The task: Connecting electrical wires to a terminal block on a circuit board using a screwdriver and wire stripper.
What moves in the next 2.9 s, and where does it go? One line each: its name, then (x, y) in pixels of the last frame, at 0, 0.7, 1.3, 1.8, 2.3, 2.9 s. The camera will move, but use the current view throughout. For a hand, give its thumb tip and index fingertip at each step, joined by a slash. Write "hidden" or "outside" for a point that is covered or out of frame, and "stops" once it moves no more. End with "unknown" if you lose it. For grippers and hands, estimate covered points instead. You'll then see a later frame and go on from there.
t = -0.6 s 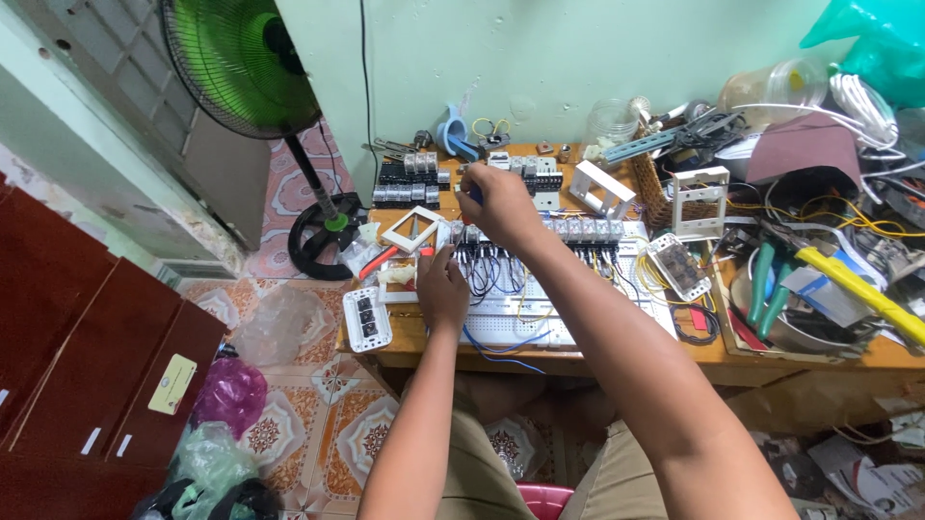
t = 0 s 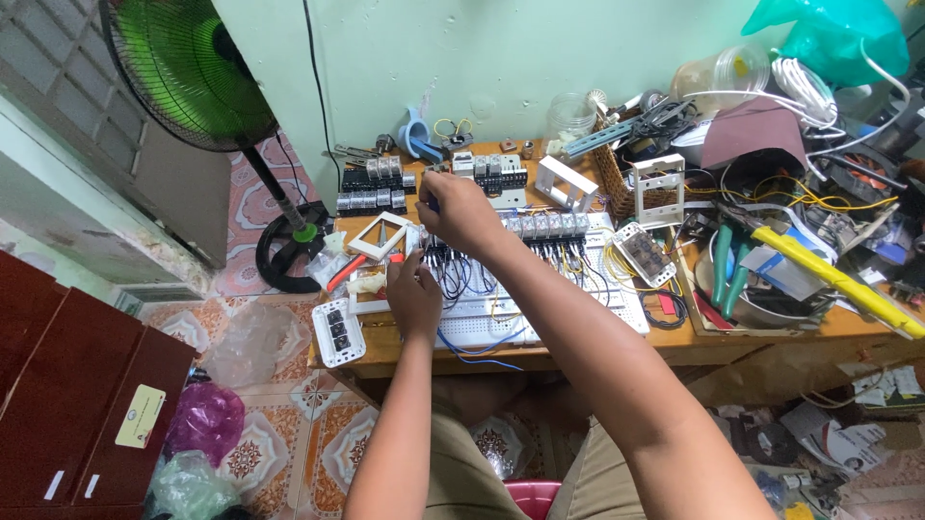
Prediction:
orange and blue screwdriver: (431, 208) (422, 221) (419, 221) (423, 199) (505, 228) (623, 263)
right hand: (419, 204)/(425, 200) (409, 204)/(419, 195) (407, 212)/(403, 190) (416, 196)/(415, 184) (514, 240)/(520, 225) (616, 272)/(619, 251)

